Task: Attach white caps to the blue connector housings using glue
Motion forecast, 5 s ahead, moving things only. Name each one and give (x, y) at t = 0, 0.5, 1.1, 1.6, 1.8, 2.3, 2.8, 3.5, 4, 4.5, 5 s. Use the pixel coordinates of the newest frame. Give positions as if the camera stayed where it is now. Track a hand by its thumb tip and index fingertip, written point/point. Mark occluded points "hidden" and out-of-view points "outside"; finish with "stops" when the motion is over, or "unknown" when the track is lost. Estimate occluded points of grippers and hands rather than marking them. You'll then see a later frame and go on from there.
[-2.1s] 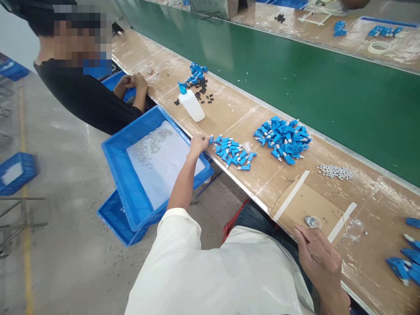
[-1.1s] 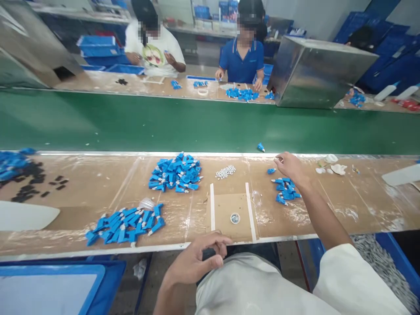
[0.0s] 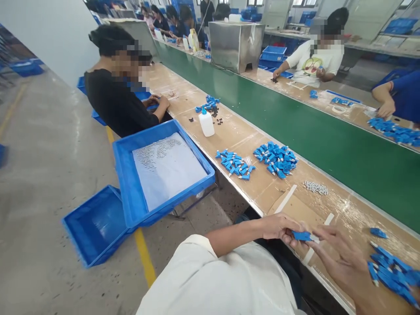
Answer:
thin glue applicator stick: hidden hidden hidden (305, 230) (306, 229) (306, 233) (315, 235) (311, 240) (309, 239) (307, 239) (324, 242)
blue connector housing: (302, 235) (272, 220) (273, 217) (271, 213) (274, 215) (275, 220) (291, 231) (298, 236) (296, 236) (294, 238) (291, 235)
left hand: (306, 229)/(306, 238) (273, 218)/(274, 220) (272, 216)/(276, 216) (267, 212)/(273, 213) (271, 213)/(274, 215) (274, 218)/(275, 217) (293, 228)/(290, 229) (299, 232)/(294, 238) (298, 232)/(294, 240) (296, 233)/(294, 241) (293, 232)/(292, 239)
right hand: (314, 241)/(311, 227) (306, 233)/(306, 231) (302, 224)/(301, 224) (302, 230)/(300, 232) (304, 227)/(302, 230) (305, 230)/(304, 234) (327, 238)/(324, 239) (314, 243)/(316, 241) (312, 241)/(312, 240) (309, 240)/(309, 239) (333, 244)/(333, 246)

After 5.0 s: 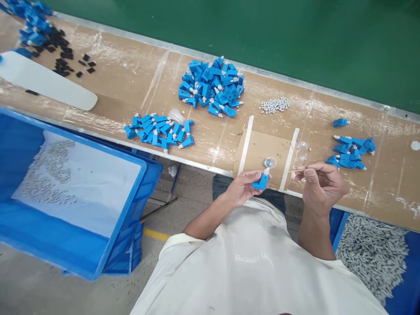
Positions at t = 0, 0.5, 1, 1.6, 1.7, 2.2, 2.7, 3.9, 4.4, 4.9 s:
thin glue applicator stick: (297, 171) (281, 163) (280, 160) (276, 172) (275, 172) (274, 170) (273, 172) hidden hidden hidden
blue connector housing: (262, 181) (258, 178) (257, 175) (261, 175) (261, 175) (261, 174) (261, 175) (262, 173) (263, 177) (258, 161)
left hand: (264, 174)/(267, 178) (260, 172)/(262, 173) (259, 169)/(261, 169) (263, 168)/(264, 170) (263, 168)/(264, 170) (263, 167)/(262, 170) (264, 167)/(262, 171) (265, 168)/(267, 167) (262, 174)/(268, 171) (255, 158)/(261, 153)
right hand: (307, 170)/(307, 170) (282, 162)/(280, 164) (281, 160)/(279, 163) (279, 173)/(278, 173) (278, 172)/(277, 174) (275, 171)/(273, 171) (273, 173)/(270, 172) (276, 115)/(271, 117) (266, 114)/(265, 118) (282, 146)/(279, 146)

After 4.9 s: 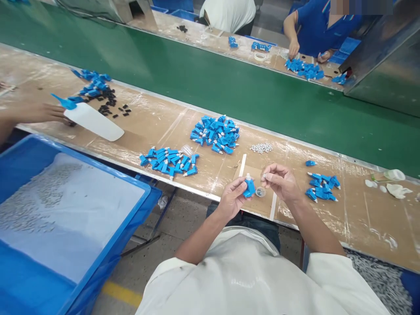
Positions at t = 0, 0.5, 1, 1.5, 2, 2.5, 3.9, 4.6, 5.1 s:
blue connector housing: (249, 187) (255, 192) (256, 199) (254, 199) (253, 199) (254, 201) (256, 201) hidden hidden
small white cap: (264, 178) (263, 189) (263, 192) (261, 194) (270, 194) (262, 196) hidden hidden hidden
left hand: (247, 183)/(251, 182) (255, 188)/(256, 186) (259, 189)/(254, 196) (257, 190)/(255, 195) (258, 190)/(254, 193) (259, 192)/(256, 197) (260, 191)/(256, 202) (230, 149)/(228, 153) unknown
right hand: (265, 176)/(264, 176) (266, 187)/(265, 188) (266, 191)/(264, 192) (265, 193)/(261, 196) (274, 193)/(269, 193) (265, 196)/(263, 197) (265, 200)/(254, 192) (277, 203)/(264, 192) (297, 213)/(286, 206)

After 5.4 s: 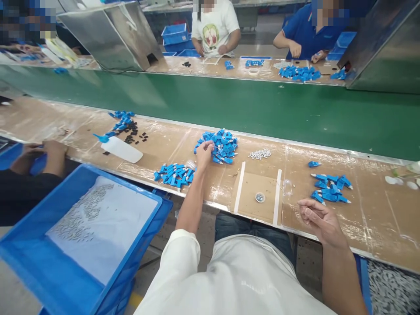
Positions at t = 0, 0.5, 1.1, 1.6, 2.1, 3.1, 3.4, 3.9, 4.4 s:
blue connector housing: (314, 164) (314, 164) (294, 169) (256, 201) (238, 195) (242, 201) (240, 200) (239, 199) (238, 198)
left hand: (212, 142)/(213, 143) (219, 181)/(221, 177) (259, 203)/(266, 204) (258, 199)/(262, 202) (239, 189)/(241, 193) (242, 196)/(248, 199) (240, 195)/(245, 197) (239, 194)/(243, 196) (239, 193)/(241, 195)
right hand: (306, 209)/(298, 205) (335, 175)/(340, 182) (295, 174)/(293, 174) (277, 200)/(273, 191) (262, 196)/(260, 197) (261, 193)/(258, 196) (260, 196)/(259, 197) (263, 198)/(259, 200) (262, 194)/(260, 197)

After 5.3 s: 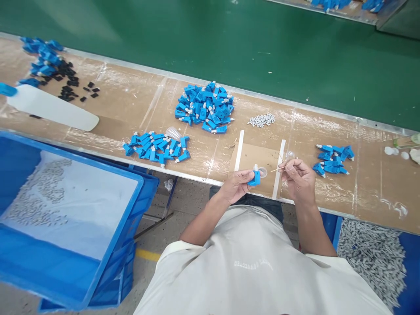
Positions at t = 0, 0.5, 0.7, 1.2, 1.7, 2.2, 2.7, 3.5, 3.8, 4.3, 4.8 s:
thin glue applicator stick: (279, 169) (277, 173) (275, 173) (274, 174) (271, 174) (269, 175) (268, 175) (267, 176) (269, 177) (271, 171) (278, 140)
blue connector housing: (255, 178) (258, 181) (258, 182) (257, 181) (256, 180) (256, 181) (256, 180) (256, 182) (254, 181) (242, 179) (237, 176)
left hand: (257, 174)/(258, 175) (259, 175)/(259, 181) (259, 175)/(260, 182) (258, 175)/(260, 181) (258, 173)/(259, 179) (258, 173)/(259, 178) (257, 174)/(258, 180) (258, 175)/(257, 181) (256, 175)/(256, 179) (246, 173)/(248, 174) (239, 171)/(241, 171)
right hand: (286, 165)/(284, 168) (277, 176)/(278, 176) (275, 177)/(277, 176) (274, 176)/(275, 176) (271, 176)/(275, 176) (270, 175)/(274, 178) (266, 176)/(269, 179) (265, 177)/(267, 179) (269, 176)/(272, 178) (266, 168)/(268, 172) (270, 141)/(270, 144)

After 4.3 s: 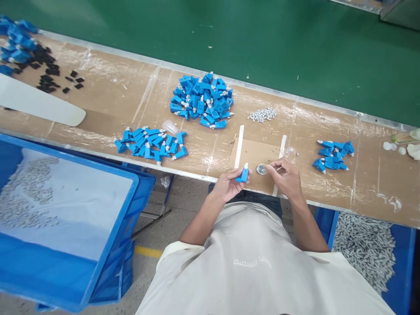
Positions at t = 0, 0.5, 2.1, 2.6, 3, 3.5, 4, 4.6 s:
thin glue applicator stick: (272, 168) (279, 136) hidden hidden hidden hidden hidden hidden
blue connector housing: (243, 176) (237, 174) (242, 175) (241, 173) (248, 165) (262, 171) stops
small white cap: hidden hidden hidden hidden (268, 156) (271, 167) (265, 167) hidden
left hand: (247, 170)/(248, 171) (239, 168)/(241, 168) (239, 170)/(248, 170) (240, 169)/(245, 169) (247, 160)/(252, 158) (264, 169)/(264, 160) (262, 171)/(261, 160) (261, 171)/(259, 162)
right hand: (267, 165)/(269, 169) (271, 137)/(271, 139) (250, 118)/(253, 122) (250, 123)/(248, 126) (270, 157)/(267, 155) (275, 170)/(271, 165) (266, 169)/(265, 167) (264, 171)/(267, 167)

